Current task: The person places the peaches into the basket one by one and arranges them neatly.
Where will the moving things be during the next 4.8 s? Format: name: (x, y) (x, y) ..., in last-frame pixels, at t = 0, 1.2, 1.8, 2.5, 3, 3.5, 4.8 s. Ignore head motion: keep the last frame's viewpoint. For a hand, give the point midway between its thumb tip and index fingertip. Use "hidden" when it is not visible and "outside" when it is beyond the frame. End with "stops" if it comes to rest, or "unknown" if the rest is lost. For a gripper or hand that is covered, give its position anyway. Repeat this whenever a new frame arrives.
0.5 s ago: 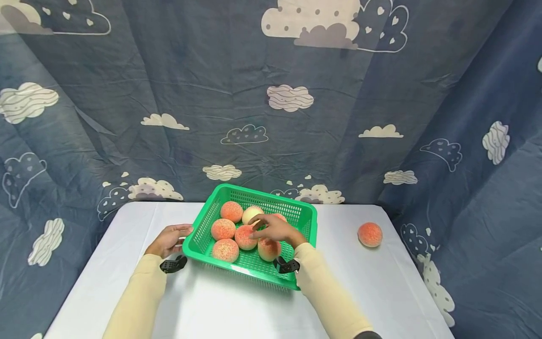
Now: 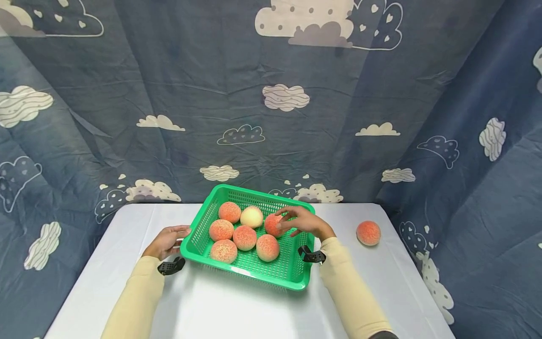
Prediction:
pink-orange peach: (368, 234) (368, 234) (366, 232) (366, 232) (357, 230) (347, 224) (260, 252)
right hand: (284, 220) (364, 213) (370, 226) (369, 226) (362, 223) (351, 215) (262, 246)

